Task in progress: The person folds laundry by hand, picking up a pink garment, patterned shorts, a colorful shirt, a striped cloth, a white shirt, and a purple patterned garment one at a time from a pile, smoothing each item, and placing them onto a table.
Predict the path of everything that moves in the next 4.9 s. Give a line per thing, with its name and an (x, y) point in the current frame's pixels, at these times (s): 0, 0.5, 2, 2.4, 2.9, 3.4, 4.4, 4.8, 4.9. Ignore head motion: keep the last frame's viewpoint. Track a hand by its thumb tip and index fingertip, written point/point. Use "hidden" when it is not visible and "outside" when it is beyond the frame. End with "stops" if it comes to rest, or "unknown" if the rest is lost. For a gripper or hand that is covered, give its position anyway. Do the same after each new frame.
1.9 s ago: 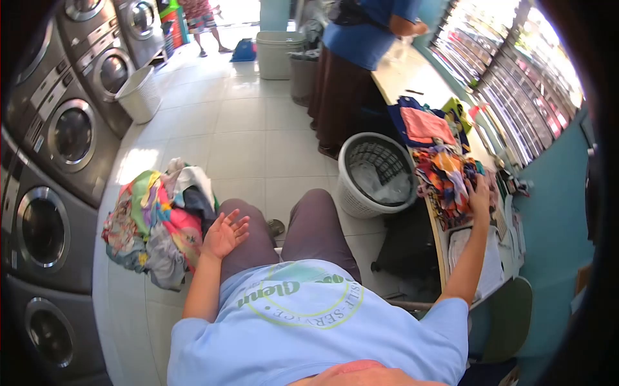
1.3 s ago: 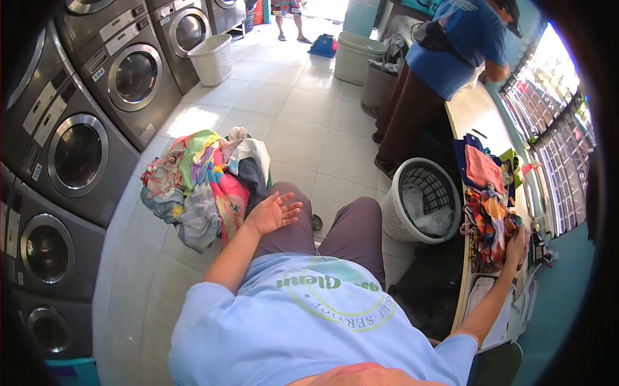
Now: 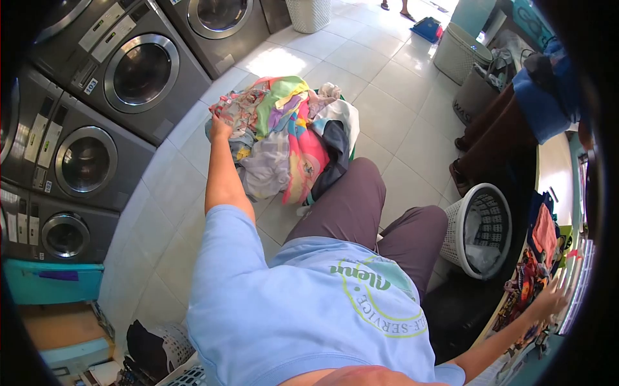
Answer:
blue and red patterned shorts: (239, 108) (260, 91) (432, 245) (402, 229) (408, 253) (394, 245) (407, 230) (421, 218) (453, 231)
left hand: (230, 124)/(217, 115) (300, 100)/(300, 97) (368, 224)/(370, 213) (376, 195)/(386, 188) (374, 268)/(410, 205) (372, 192)/(375, 181) (374, 211)/(381, 181) (389, 221)/(397, 212) (394, 221)/(407, 221)
right hand: (557, 279)/(565, 280) (420, 177)/(400, 173) (483, 208)/(469, 200) (388, 225)/(407, 198) (404, 208)/(405, 199) (402, 218)/(405, 209) (434, 199)/(410, 197) (444, 247)/(422, 209) (472, 243)/(452, 203)

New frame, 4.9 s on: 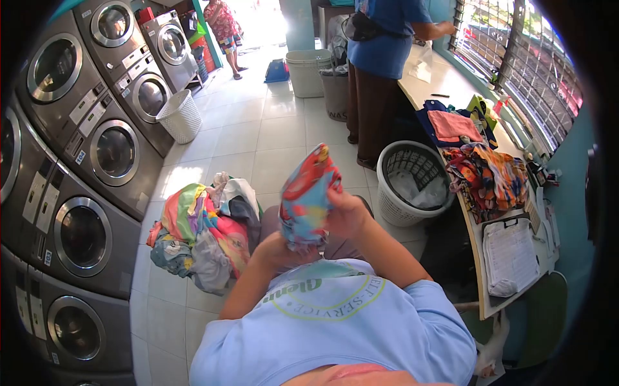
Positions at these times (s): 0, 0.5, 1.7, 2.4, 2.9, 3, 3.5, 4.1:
blue and red patterned shorts: (309, 198) (319, 192) (307, 189) (302, 173) (302, 223) (307, 225) (295, 214) (354, 198)
left hand: (297, 229)/(312, 223) (307, 229)/(314, 216) (272, 148)/(284, 139) (263, 164)/(274, 158) (287, 193)/(281, 185) (291, 193)/(282, 191) (281, 187)/(278, 188) (314, 248)/(315, 240)
right hand: (330, 192)/(302, 184) (325, 205)/(310, 200) (338, 145)/(337, 138) (346, 149)/(360, 148) (331, 188)/(345, 181) (329, 198)/(340, 188) (328, 189)/(320, 192) (354, 174)/(348, 155)

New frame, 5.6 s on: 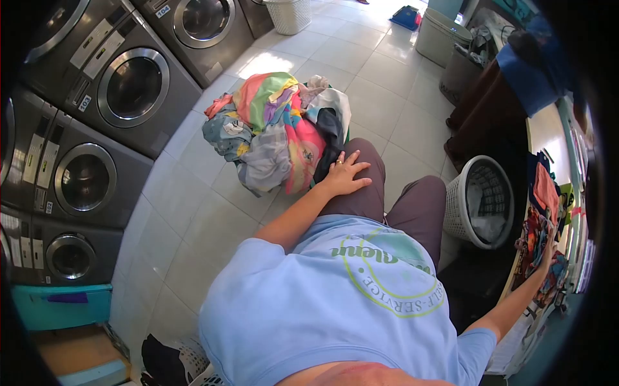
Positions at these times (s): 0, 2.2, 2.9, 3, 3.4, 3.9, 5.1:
small pink garment: (219, 105) (217, 102) (321, 42) (394, 87) (445, 196) (499, 214) (457, 204)
left hand: (368, 182)/(366, 165) (236, 105)/(230, 97) (293, 58)/(305, 53) (359, 102)/(375, 106) (428, 179)/(432, 165) (374, 161)/(375, 153) (447, 181)/(449, 173)
right hand: (554, 255)/(554, 240) (546, 245)/(554, 236) (461, 146)/(466, 132) (415, 153)/(431, 119) (439, 174)/(444, 168) (534, 201)/(532, 200) (452, 179)/(438, 178)

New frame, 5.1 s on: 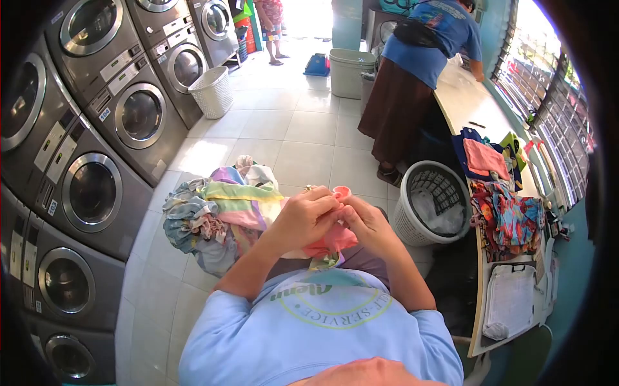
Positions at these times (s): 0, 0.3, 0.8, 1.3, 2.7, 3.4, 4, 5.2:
small pink garment: (332, 232) (293, 213) (337, 207) (381, 226) (384, 228) (496, 158) (492, 162) (492, 162)
pastel rainbow striped cloth: (250, 204) (250, 204) (250, 204) (250, 204) (250, 204) (250, 204) (273, 214) (311, 208)
left hand: (342, 213)/(340, 206) (266, 173)/(267, 178) (304, 180)/(302, 180) (334, 250)/(339, 246) (354, 234)/(349, 219) (322, 223)/(314, 210) (302, 266)/(294, 233) (176, 205)/(174, 194)
right hand: (344, 210)/(339, 213) (350, 201)/(356, 197) (402, 177)/(396, 169) (417, 243)/(411, 231) (384, 220)/(381, 220) (499, 143)/(501, 144) (309, 253)/(305, 237) (480, 192)/(474, 189)

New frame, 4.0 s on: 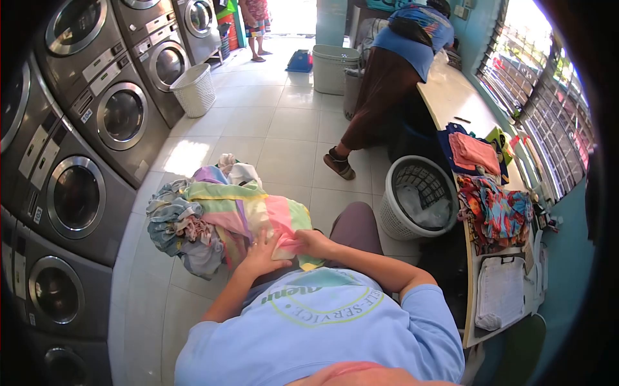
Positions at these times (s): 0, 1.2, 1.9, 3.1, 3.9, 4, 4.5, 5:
pastel rainbow striped cloth: (259, 214) (310, 206) (310, 237) (297, 197) (316, 260) (318, 260) (347, 239) (321, 243)
left hand: (290, 265)/(280, 232) (159, 209)/(157, 197) (314, 240)/(311, 209) (245, 138)/(241, 142) (337, 231)/(337, 185) (335, 238)/(341, 209) (298, 228)/(297, 218) (248, 261)/(238, 253)
right hand: (296, 252)/(291, 236) (469, 188)/(463, 184) (344, 211)/(336, 206) (376, 158)/(369, 154) (343, 206)/(336, 206) (341, 216)/(335, 213) (447, 155)/(438, 149) (370, 202)/(368, 190)

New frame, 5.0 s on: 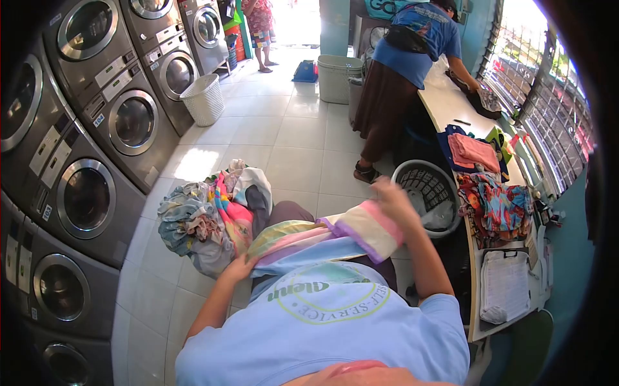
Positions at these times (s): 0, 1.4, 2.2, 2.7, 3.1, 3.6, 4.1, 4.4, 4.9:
pastel rainbow striped cloth: (327, 239) (352, 219) (401, 153) (365, 131) (353, 124) (349, 121) (332, 173) (310, 167) (254, 170)
left hand: (257, 259)/(247, 253) (359, 145)/(356, 140) (341, 152)/(342, 148) (255, 46)/(261, 44) (241, 28)/(244, 26) (232, 31)/(233, 30) (337, 49)/(344, 55) (337, 53)/(345, 55) (182, 38)/(188, 39)
right hand: (373, 199)/(370, 187) (360, 165)/(355, 160) (489, 37)/(481, 37) (472, 47)/(467, 46) (472, 37)/(466, 37) (470, 36)/(464, 33) (371, 94)/(362, 95) (366, 197)/(366, 202) (351, 217)/(344, 211)

